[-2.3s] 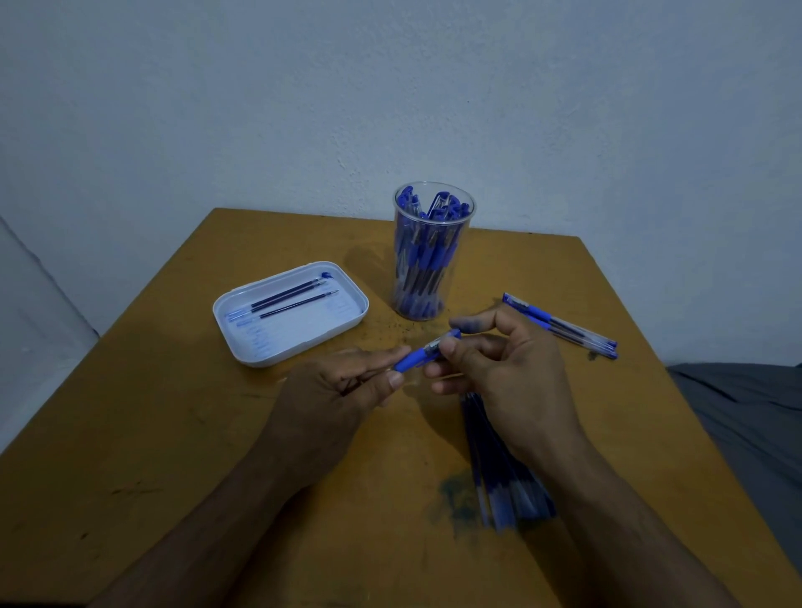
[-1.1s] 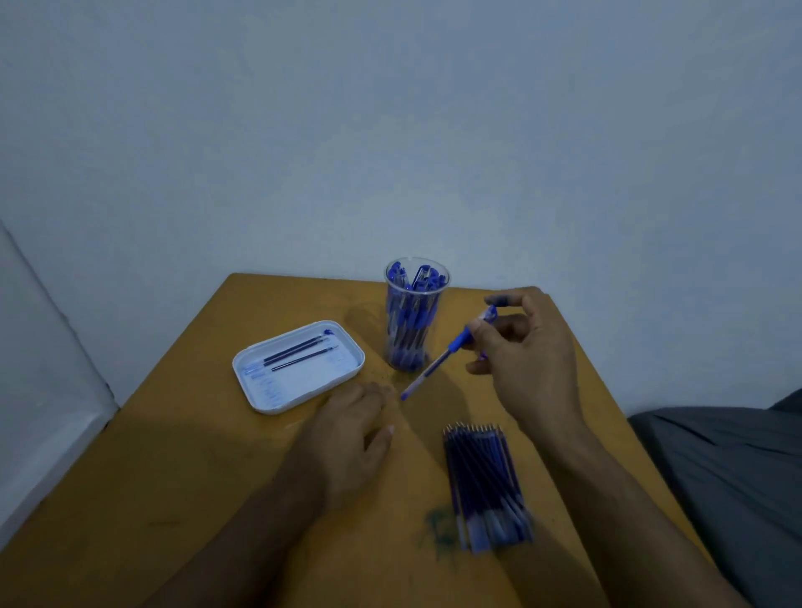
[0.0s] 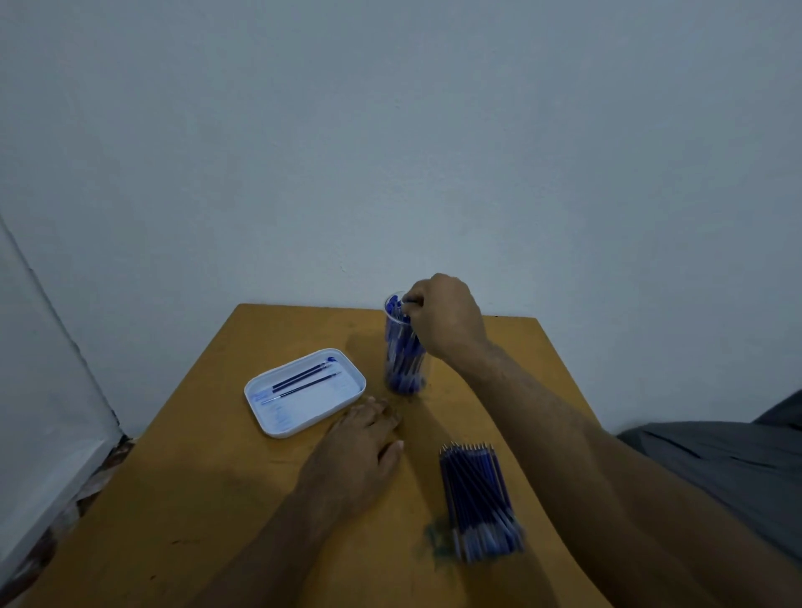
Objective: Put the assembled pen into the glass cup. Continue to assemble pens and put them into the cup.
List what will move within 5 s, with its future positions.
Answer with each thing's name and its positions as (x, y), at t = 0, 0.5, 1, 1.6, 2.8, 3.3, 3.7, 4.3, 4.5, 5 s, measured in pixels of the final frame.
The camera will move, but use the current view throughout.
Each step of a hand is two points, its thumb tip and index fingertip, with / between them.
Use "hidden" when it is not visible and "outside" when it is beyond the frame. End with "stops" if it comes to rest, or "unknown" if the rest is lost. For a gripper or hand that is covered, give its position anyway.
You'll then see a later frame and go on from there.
blue gel pen: (507, 400) (507, 400) (487, 389) (482, 397) (387, 434) (388, 435) (389, 433) (372, 417) (374, 418) (381, 434)
blue gel pen: (501, 390) (501, 390) (488, 379) (513, 378) (504, 379) stops
clear and blue pen cap: hidden hidden hidden hidden (410, 415) (414, 422) (422, 413) (417, 428) (401, 438) (406, 445)
metal pen tip cone: hidden hidden hidden hidden hidden hidden hidden (385, 397) (388, 400) (404, 418)
left hand: (399, 437)/(399, 405) (401, 435)/(399, 405) (402, 436)/(400, 406) (403, 435)/(401, 404) (391, 434)/(387, 460) (393, 437)/(393, 464) (389, 429)/(391, 458) (367, 417)/(377, 410) (370, 419)/(380, 412) (389, 440)/(396, 423)
right hand: (415, 301)/(408, 308) (478, 330)/(471, 333) (501, 388)/(497, 383) (487, 400)/(491, 392) (399, 426)/(396, 421) (405, 429)/(402, 428) (416, 413)/(413, 414) (416, 432)/(409, 424) (404, 438)/(403, 433) (425, 411)/(415, 414)

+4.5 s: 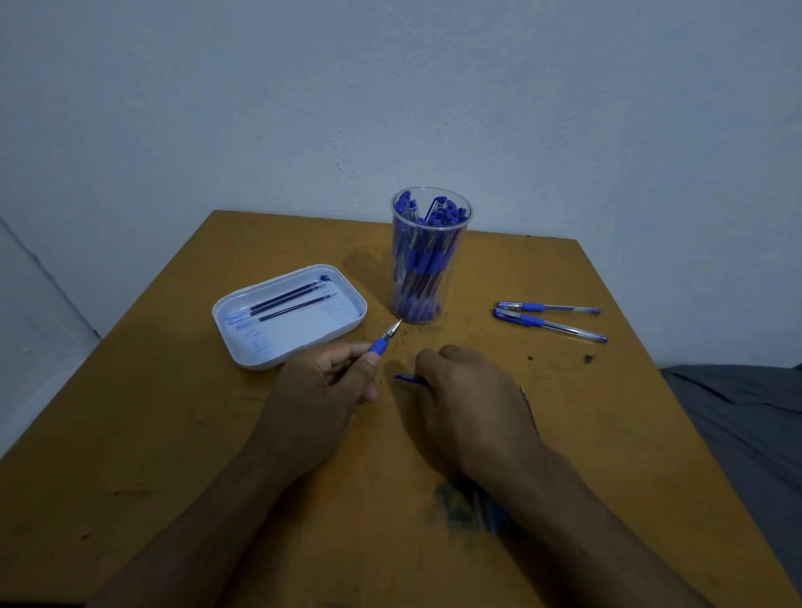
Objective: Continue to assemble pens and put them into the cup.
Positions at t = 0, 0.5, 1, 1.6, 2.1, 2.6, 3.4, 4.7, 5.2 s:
blue gel pen: (372, 352) (383, 374) (392, 385) (390, 381) (391, 380) (390, 379) (380, 364) (389, 369) (388, 366)
metal pen tip cone: (393, 328) (415, 353) (423, 374) (428, 364) (424, 365) (425, 363) hidden (411, 404) (411, 404)
blue ink refill: hidden hidden hidden hidden hidden hidden (411, 341) (438, 330) (506, 327)
left hand: (369, 352)/(382, 343) (394, 379)/(403, 358) (403, 394)/(414, 368) (399, 388)/(406, 368) (399, 387)/(407, 368) (401, 385)/(409, 368) (388, 369)/(392, 361) (386, 378)/(397, 364) (383, 374)/(394, 360)
right hand: (413, 377)/(412, 370) (442, 344)/(429, 348) (422, 354)/(433, 380) (419, 377)/(417, 355) (420, 350)/(428, 367) (429, 352)/(428, 360) (406, 394)/(401, 383) (436, 339)/(430, 321) (509, 306)/(493, 300)

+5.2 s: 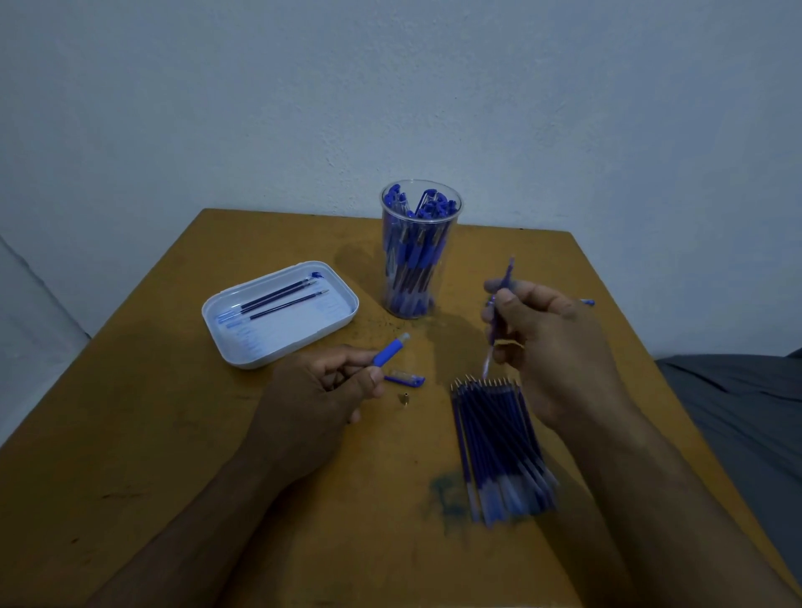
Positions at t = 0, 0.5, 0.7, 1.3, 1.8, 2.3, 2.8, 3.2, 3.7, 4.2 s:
blue gel pen: (378, 361) (381, 365) (383, 365) (382, 366) (382, 366) (348, 340) (157, 275) (138, 270) (206, 274) (354, 345)
blue ink refill: (497, 320) (502, 389) (518, 412) (518, 420) (518, 421) hidden hidden hidden hidden hidden
blue ink refill: (282, 307) (282, 307) (282, 307) (282, 307) (282, 307) (282, 307) (282, 307) (280, 314) (340, 321) (426, 329)
left hand: (374, 369)/(385, 355) (378, 373)/(388, 358) (379, 373)/(390, 358) (380, 373)/(390, 358) (380, 374)/(391, 359) (346, 345)/(353, 337) (161, 280)/(159, 271) (146, 274)/(140, 268) (205, 282)/(212, 273) (358, 352)/(363, 340)
right hand: (500, 298)/(485, 292) (493, 381)/(496, 388) (503, 390)/(503, 397) (498, 397)/(502, 403) (496, 393)/(504, 403) (423, 378)/(431, 382) (266, 309)/(263, 300) (266, 303)/(263, 301) (315, 280)/(296, 288) (413, 336)/(413, 335)

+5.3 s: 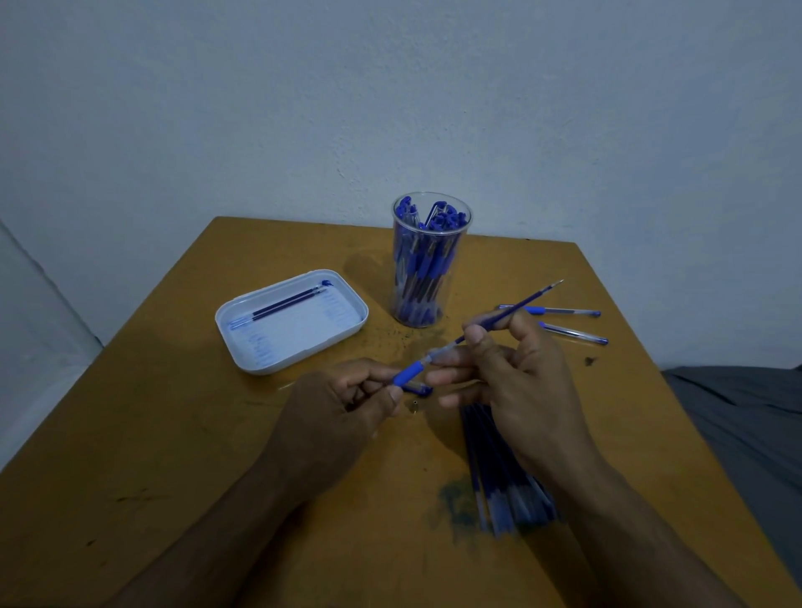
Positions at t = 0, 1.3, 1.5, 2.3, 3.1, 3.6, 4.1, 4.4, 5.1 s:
blue gel pen: (393, 382) (386, 371) (395, 382) (397, 389) (399, 390) (400, 388) (398, 388) (390, 374) (375, 358)
clear and blue pen cap: (419, 390) (419, 390) (419, 390) (419, 390) (419, 390) (419, 390) (419, 390) (419, 390) (429, 357)
metal pen tip cone: (415, 407) (451, 354) (457, 345) (440, 366) (440, 368) hidden hidden hidden (405, 322)
blue ink refill: (493, 321) (416, 341) (436, 355) hidden hidden hidden hidden hidden hidden
left hand: (396, 391)/(410, 373) (383, 377)/(395, 367) (396, 390)/(408, 373) (399, 398)/(412, 375) (401, 399)/(414, 374) (402, 399)/(414, 375) (399, 397)/(412, 369) (389, 383)/(398, 359) (371, 367)/(380, 342)
right hand: (474, 327)/(469, 332) (419, 396)/(405, 387) (463, 344)/(458, 342) (447, 361)/(441, 362) (444, 344)/(448, 384) (439, 358)/(437, 362) (438, 357)/(442, 370) (425, 343)/(427, 342) (423, 352)/(417, 350)

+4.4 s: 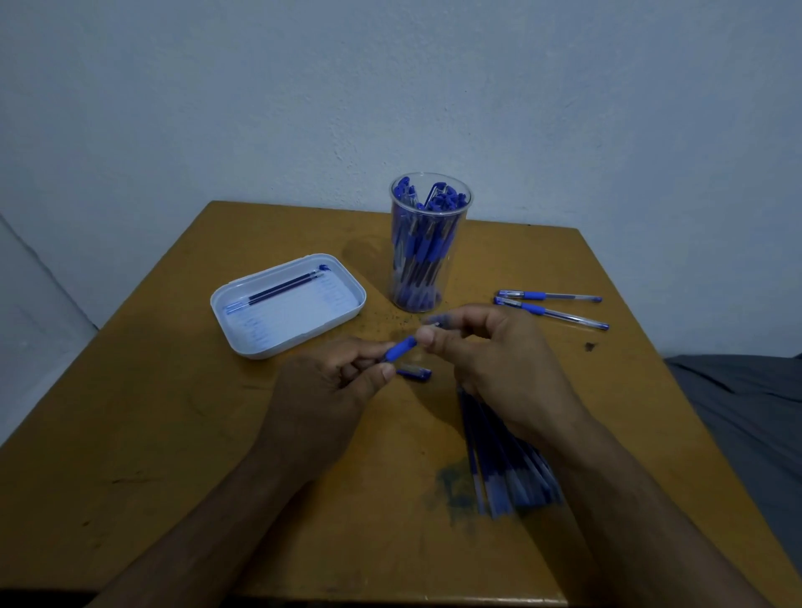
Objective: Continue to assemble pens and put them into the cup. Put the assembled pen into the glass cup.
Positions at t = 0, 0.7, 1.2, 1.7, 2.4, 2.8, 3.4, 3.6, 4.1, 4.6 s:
blue gel pen: (387, 357) (372, 341) (392, 355) (397, 355) (396, 362) (403, 355) (475, 170) (474, 102) (431, 194) hidden
clear and blue pen cap: (415, 372) (426, 341) (460, 316) (452, 326) (446, 339) (454, 326) (545, 83) outside (440, 136) hidden
metal pen tip cone: hidden (403, 305) (432, 328) hidden hidden hidden hidden hidden hidden hidden
left hand: (387, 367)/(395, 342) (369, 350)/(378, 325) (389, 365)/(396, 335) (392, 366)/(400, 333) (388, 369)/(404, 341) (400, 369)/(407, 328) (413, 355)/(408, 319) stops
right hand: (423, 325)/(425, 325) (421, 336)/(415, 334) (470, 310)/(470, 302) (462, 320)/(461, 311) (453, 337)/(451, 326) (453, 324)/(458, 311) (529, 107)/(535, 69) (527, 32)/outside (441, 155)/(435, 137) (505, 202)/(495, 205)

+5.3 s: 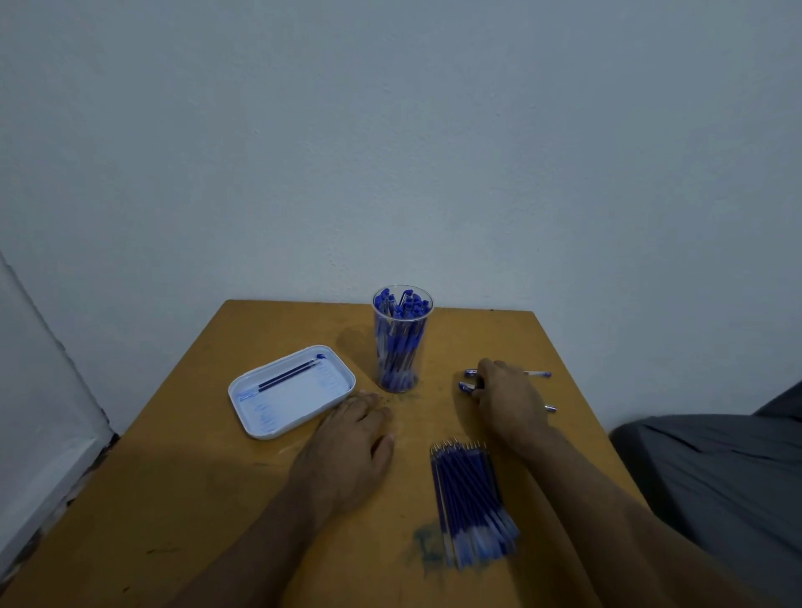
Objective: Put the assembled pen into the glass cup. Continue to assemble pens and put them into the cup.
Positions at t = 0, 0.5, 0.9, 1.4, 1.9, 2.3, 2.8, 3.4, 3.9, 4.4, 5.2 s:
blue gel pen: (501, 397) (455, 446) (375, 479) (379, 440) (374, 440) (376, 442) (358, 418) (367, 434) (377, 445) stops
clear and blue pen cap: (467, 387) (429, 396) (408, 430) (408, 421) (408, 424) (409, 428) (410, 417) (395, 445) stops
left hand: (394, 427)/(391, 396) (383, 433)/(385, 420) (386, 427)/(390, 456) (390, 444)/(389, 464) (391, 440)/(390, 466) (389, 445)/(395, 467) (359, 416)/(366, 450) (376, 440)/(378, 427) (387, 455)/(390, 433) (384, 451)/(387, 432) (383, 449)/(386, 433)
right hand: (480, 382)/(478, 376) (430, 400)/(428, 404) (393, 433)/(400, 431) (400, 425)/(401, 423) (403, 426)/(403, 426) (403, 431)/(404, 428) (412, 413)/(407, 411) (400, 431)/(394, 427) (404, 424)/(409, 439) (404, 434)/(398, 427) (405, 430)/(400, 407)

